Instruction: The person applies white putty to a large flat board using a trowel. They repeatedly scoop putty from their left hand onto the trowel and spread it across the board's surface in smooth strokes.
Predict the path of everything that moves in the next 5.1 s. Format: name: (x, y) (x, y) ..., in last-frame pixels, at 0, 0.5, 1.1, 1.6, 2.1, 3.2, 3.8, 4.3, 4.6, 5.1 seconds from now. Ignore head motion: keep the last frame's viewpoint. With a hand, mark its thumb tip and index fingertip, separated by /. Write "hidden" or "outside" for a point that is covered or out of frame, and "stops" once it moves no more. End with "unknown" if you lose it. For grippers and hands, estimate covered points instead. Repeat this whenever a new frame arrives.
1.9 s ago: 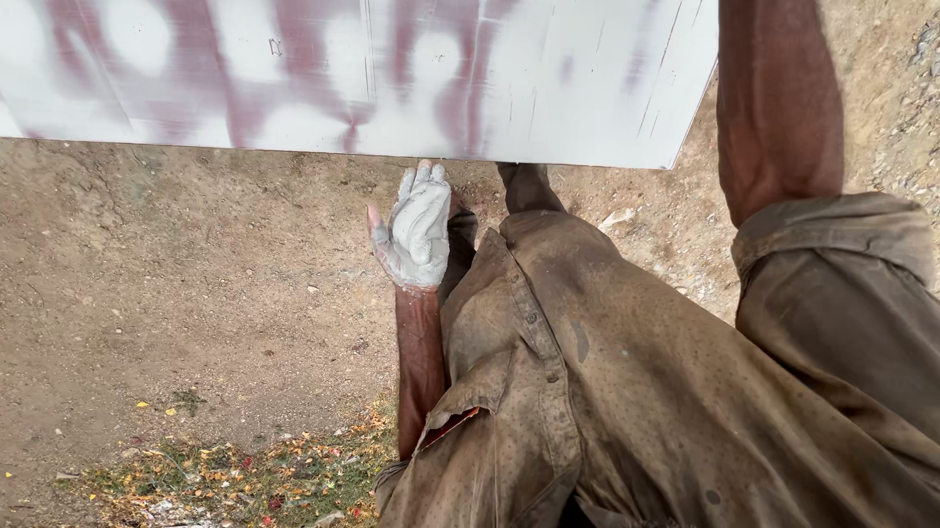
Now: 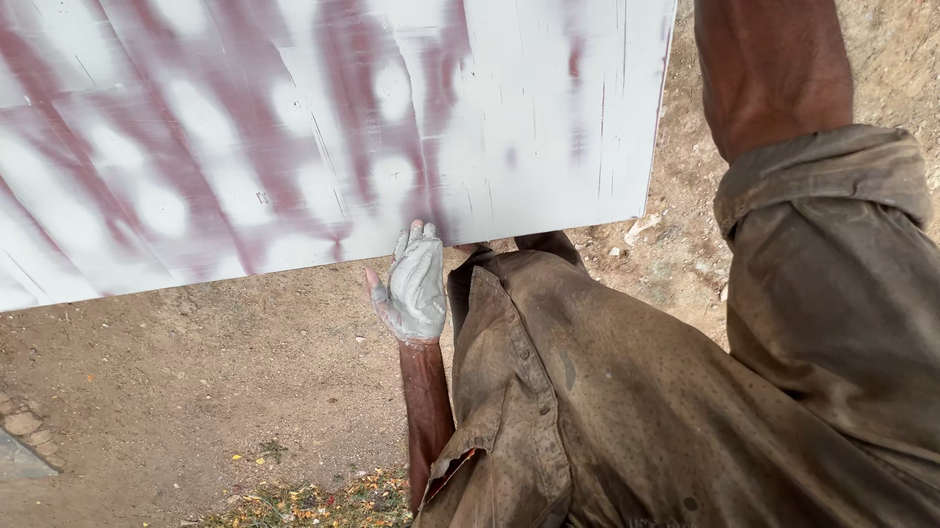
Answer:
wide metal putty trowel: hidden (613, 151) (600, 380) (571, 331) (587, 337) (469, 443) (377, 505) (257, 473) (220, 390) (231, 376)
lump of white putty: (417, 285) (422, 285) (493, 347) (428, 333) (454, 362) (444, 440) (361, 501) (262, 428) (151, 447) (188, 384)
left hand: (364, 271)/(405, 229) (368, 266)/(418, 228) (450, 307)/(520, 314) (358, 327)/(422, 278) (395, 342)/(470, 319) (405, 514)/(390, 438) (235, 523)/(278, 488) (217, 444)/(236, 399) (97, 475)/(112, 412) (144, 386)/(174, 350)

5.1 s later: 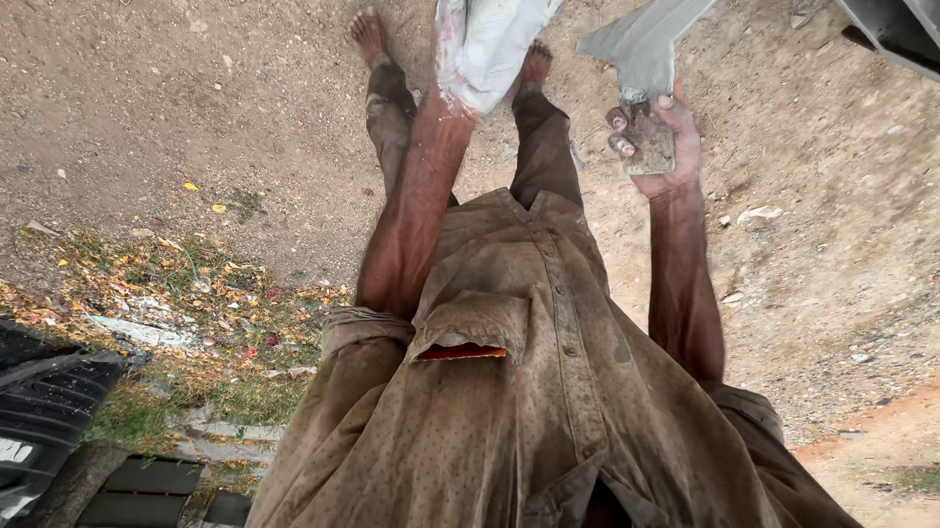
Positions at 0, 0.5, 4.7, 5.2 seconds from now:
wide metal putty trowel: (645, 76) (475, 90) hidden outside
lump of white putty: (492, 41) outside (331, 45) (341, 43)
left hand: outside outside outside/(365, 12) outside/(374, 10)
right hand: (656, 99)/(640, 78) (477, 116)/(476, 68) unknown

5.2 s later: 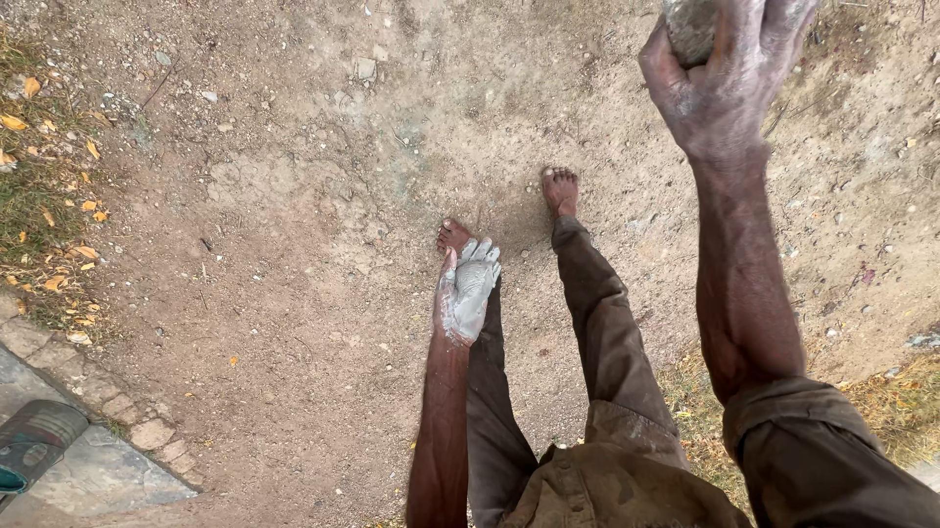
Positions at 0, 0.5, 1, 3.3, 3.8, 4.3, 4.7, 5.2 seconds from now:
wide metal putty trowel: (690, 26) (489, 29) (547, 247) hidden hidden hidden (597, 180) (571, 230)
lump of white putty: (472, 290) (481, 296) (426, 308) (449, 347) (455, 336) (452, 328) (429, 242) (420, 272)
left hand: (447, 254)/(474, 240) (450, 259)/(481, 240) (335, 290)/(406, 210) (421, 313)/(448, 298) (424, 303)/(452, 289) (421, 294)/(449, 277) (342, 211)/(422, 152) (319, 275)/(378, 157)
right hand: (672, 34)/outside (599, 61)/(562, 2) (601, 286)/(532, 231) unknown

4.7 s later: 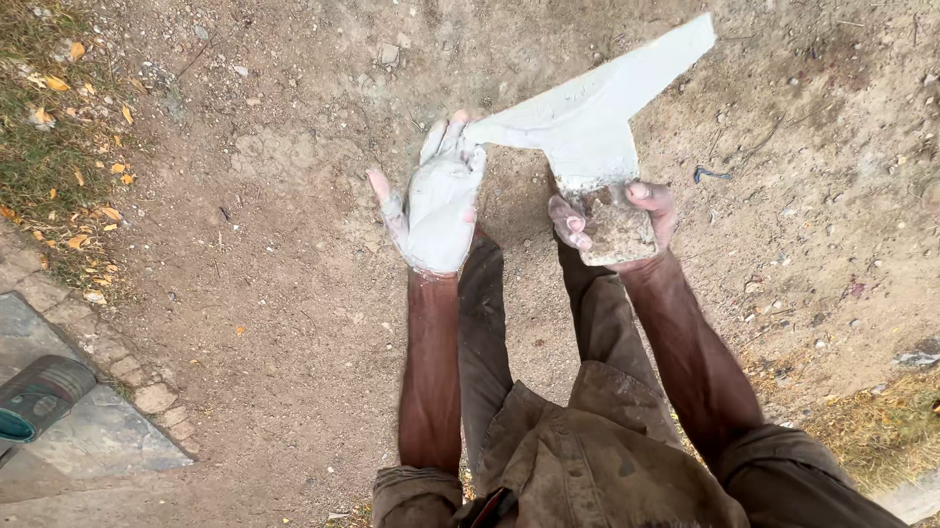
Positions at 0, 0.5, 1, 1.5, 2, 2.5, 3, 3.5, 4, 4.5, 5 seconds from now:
wide metal putty trowel: (595, 151) (569, 199) (503, 339) (552, 150) outside (226, 1) outside outside outside outside outside
lump of white putty: (442, 205) (436, 219) (310, 231) (188, 215) outside outside outside outside outside outside outside
left hand: (367, 171)/(441, 123) (352, 209)/(406, 116) (164, 199)/(283, 93) (65, 139)/(180, 94) outside outside outside outside outside outside outside
right hand: (639, 191)/(574, 177) (592, 248)/(581, 180) (548, 383)/(492, 310) (642, 175)/(541, 158) outside (245, 57)/outside outside unknown

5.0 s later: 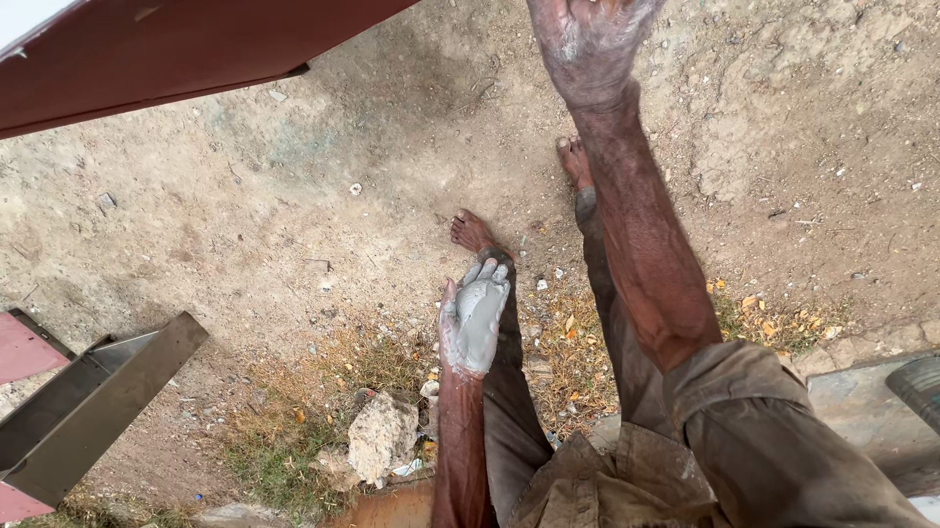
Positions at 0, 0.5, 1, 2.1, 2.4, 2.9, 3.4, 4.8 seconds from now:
wide metal putty trowel: (626, 2) (627, 7) (601, 2) (667, 167) (539, 246) (578, 49) (675, 60) (803, 382)
lump of white putty: (479, 318) (487, 311) (483, 308) (464, 235) (487, 216) (427, 327) (414, 354) (641, 305)
left hand: (446, 283)/(479, 260) (454, 274)/(486, 254) (452, 272)/(485, 251) (395, 205)/(460, 144) (393, 187)/(458, 109) (365, 297)/(410, 251) (366, 324)/(406, 286) (443, 361)/(572, 190)
right hand: (559, 6)/outside (593, 24)/outside (584, 6)/outside (693, 231)/(647, 161) (559, 327)/(555, 252) (542, 102)/(616, 0) outside (935, 443)/(749, 322)

